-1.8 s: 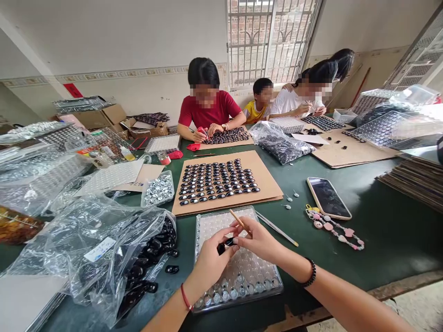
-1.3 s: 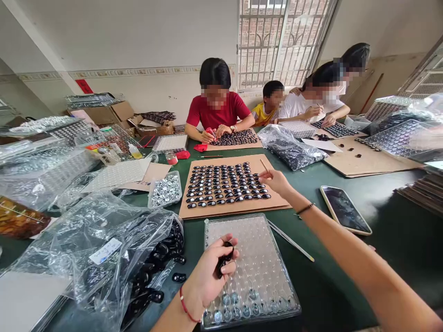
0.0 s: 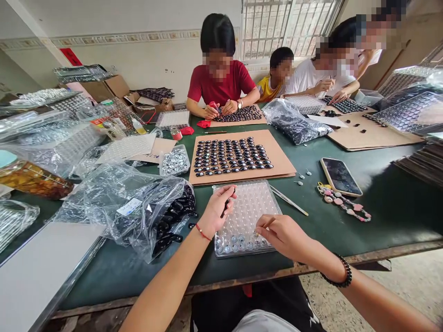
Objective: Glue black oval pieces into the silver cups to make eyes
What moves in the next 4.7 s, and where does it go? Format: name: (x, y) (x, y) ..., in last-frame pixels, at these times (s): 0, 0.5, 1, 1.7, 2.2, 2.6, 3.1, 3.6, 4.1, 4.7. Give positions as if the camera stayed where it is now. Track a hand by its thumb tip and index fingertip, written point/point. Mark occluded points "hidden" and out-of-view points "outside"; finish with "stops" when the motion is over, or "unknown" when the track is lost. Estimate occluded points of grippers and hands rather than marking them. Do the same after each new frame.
wooden picker stick: (263, 230) (259, 211) (256, 196) (277, 182) (286, 173) (272, 193) (270, 205) (268, 211) (257, 204) (253, 188)
black oval piece: (227, 200) (230, 200) (233, 200) (234, 200) (235, 201) (236, 203) (239, 205) (240, 206) (237, 207) (243, 203)
round silver piece: hidden hidden hidden (250, 192) (263, 180) (248, 197) (246, 202) (245, 204) hidden hidden
left hand: (236, 188)/(237, 189) (243, 198)/(250, 197) (246, 196)/(243, 204) (249, 195)/(247, 193) unknown
right hand: (258, 226)/(260, 236) (246, 199)/(246, 203) (248, 196)/(246, 200) (271, 179)/(264, 188) (281, 168)/(272, 176) (264, 192)/(260, 197) (258, 203)/(253, 208) (255, 207)/(252, 211) (256, 200)/(254, 209) (250, 200)/(247, 194)

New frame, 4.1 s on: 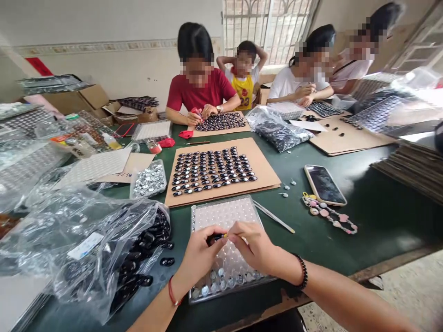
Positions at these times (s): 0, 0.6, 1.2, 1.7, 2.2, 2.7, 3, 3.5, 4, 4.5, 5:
wooden picker stick: (235, 236) (233, 213) (242, 145) (245, 145) (274, 234) (234, 268) (234, 242) (250, 218) (244, 227) (238, 237) (246, 230)
black oval piece: (216, 237) (221, 232) (243, 155) hidden hidden hidden hidden hidden hidden hidden hidden
black oval piece: hidden hidden (195, 247) (199, 227) (208, 230) (212, 229) (203, 235) (215, 246) (210, 239) (205, 233) (201, 233)
round silver piece: hidden hidden hidden hidden hidden hidden hidden (232, 229) (225, 229) (219, 228) (217, 228)
left hand: (229, 237)/(231, 235) (226, 237)/(225, 222) (207, 228)/(209, 215) (210, 226)/(211, 214) (212, 223)/(212, 222) (215, 226)/(216, 228) (218, 229)/(215, 237) (230, 246)/(231, 250) (226, 238)/(231, 232) (218, 226)/(213, 238) (216, 226)/(213, 235)
right hand: (233, 232)/(232, 242) (229, 228)/(226, 221) (244, 151)/(244, 152) (244, 152)/(244, 157) (268, 239)/(259, 252) (226, 271)/(226, 281) (222, 249)/(225, 255) (239, 222)/(240, 232) (228, 235)/(231, 238) (227, 239)/(228, 238) (232, 230)/(234, 235)

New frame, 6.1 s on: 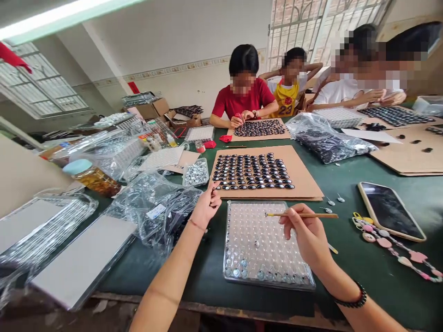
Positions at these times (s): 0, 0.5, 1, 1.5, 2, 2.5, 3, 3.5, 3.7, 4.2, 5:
wooden picker stick: (303, 215) (294, 225) (283, 235) (283, 234) (282, 215) (288, 219) (273, 213) (269, 211) (271, 208) (285, 144) (290, 160)
black oval piece: (244, 224) (246, 224) (253, 227) (253, 226) (253, 230) (249, 219) (248, 224) (259, 231) (263, 229) hidden hidden
black oval piece: hidden hidden hidden hidden hidden hidden hidden hidden hidden (226, 225) (230, 209)
round silver piece: (267, 215) (259, 221) (257, 227) (258, 227) hidden hidden hidden hidden hidden hidden hidden
left hand: (221, 186)/(226, 189) (260, 229)/(256, 226) (263, 232)/(260, 225) (263, 233)/(261, 227) (262, 230)/(259, 228) (255, 218)/(256, 215) (256, 223)/(258, 223) (262, 232)/(261, 227) (257, 227)/(257, 223) (235, 218)/(233, 207) (233, 202)/(232, 207)
right hand: (290, 210)/(288, 218) (277, 222)/(276, 225) (269, 232)/(266, 236) (267, 232)/(266, 236) (279, 209)/(277, 221) (284, 208)/(283, 224) (266, 220)/(267, 228) (260, 231)/(258, 220) (266, 225)/(264, 221) (282, 154)/(281, 153) (284, 161)/(278, 174)

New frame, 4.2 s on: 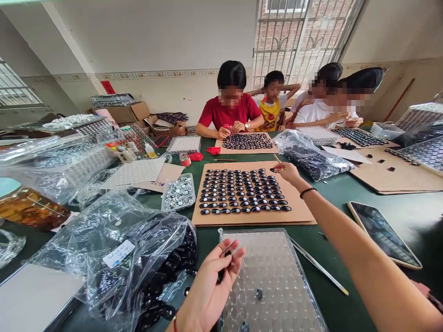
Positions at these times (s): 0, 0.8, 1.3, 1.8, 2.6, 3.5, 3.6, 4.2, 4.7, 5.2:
wooden picker stick: (278, 160) (293, 182) (278, 294) (286, 280) (299, 276) (305, 266) (303, 263) (323, 264) (323, 272) (309, 284)
black oval piece: (221, 271) (228, 249) hidden hidden (240, 267) (246, 271) (246, 271) (248, 266) (250, 263) (261, 268)
round silver piece: hidden hidden (264, 307) (263, 292) (261, 270) (269, 272) (267, 272) (279, 267) (277, 267) (273, 272)
left hand: (233, 260)/(230, 242) (232, 240)/(230, 246) (237, 244)/(234, 250) (261, 278)/(268, 279) (255, 261)/(252, 270) (266, 270)/(262, 259) (267, 272)/(263, 263) (216, 208)/(214, 201) (274, 271)/(264, 268) (277, 280)/(271, 265)
right hand: (276, 171)/(274, 170) (286, 184)/(278, 196) (268, 294)/(274, 311) (273, 283)/(266, 286) (281, 277)/(275, 278) (288, 265)/(283, 273) (287, 265)/(284, 274) (304, 261)/(299, 271) (302, 267)/(295, 274) (291, 280)/(284, 285)

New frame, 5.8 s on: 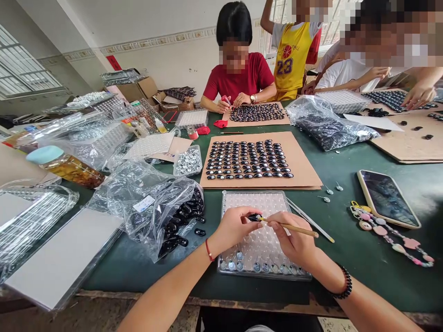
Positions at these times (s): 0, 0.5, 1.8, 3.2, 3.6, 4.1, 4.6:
wooden picker stick: (291, 227) (283, 234) (287, 162) (297, 150) (285, 234) (264, 237) (268, 218)
black oval piece: (254, 218) (251, 217) (277, 168) hidden hidden hidden hidden
black oval piece: hidden hidden (229, 209) (235, 199) (234, 198) hidden hidden
round silver piece: hidden hidden hidden hidden hidden (244, 240) (251, 217)
left hand: (264, 225)/(263, 215) (259, 216)/(263, 216) (231, 201)/(229, 195) (236, 197)/(239, 195) (237, 196)/(239, 192) (238, 198)/(240, 199) (242, 201)/(246, 204)
right hand: (274, 223)/(268, 227) (269, 224)/(265, 229) (276, 170)/(275, 171) (292, 162)/(283, 170) (271, 237)/(268, 250) (251, 237)/(248, 241) (261, 217)/(255, 220)

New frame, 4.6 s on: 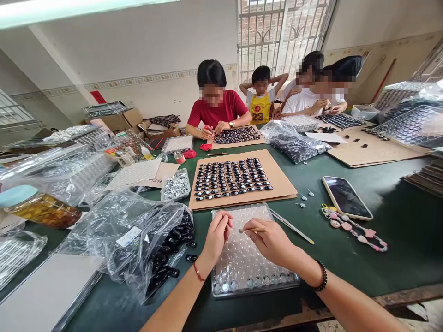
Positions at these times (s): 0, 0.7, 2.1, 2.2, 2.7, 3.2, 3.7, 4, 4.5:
wooden picker stick: (255, 230) (259, 227) (279, 214) (277, 218) (267, 233) (264, 237) (257, 241) (264, 213) (249, 217)
black oval piece: hidden (230, 228) hidden hidden (237, 233) (237, 233) (232, 230) (235, 231) (242, 231)
round silver piece: (240, 231) (241, 225) (247, 216) (245, 218) (241, 231) (239, 232) hidden hidden hidden
left hand: (230, 216)/(234, 219) (237, 222)/(238, 231) (224, 213)/(223, 215) (235, 221)/(234, 224) (247, 239)/(246, 230) (246, 237)/(246, 229) (241, 227)/(245, 228) (240, 228)/(243, 230) (246, 231)/(245, 218)
right hand: (248, 230)/(244, 233) (251, 225)/(247, 229) (268, 213)/(262, 217) (265, 217)/(260, 219) (255, 233)/(249, 235) (253, 236)/(248, 238) (249, 235)/(244, 240) (257, 215)/(255, 231) (246, 229)/(243, 231)

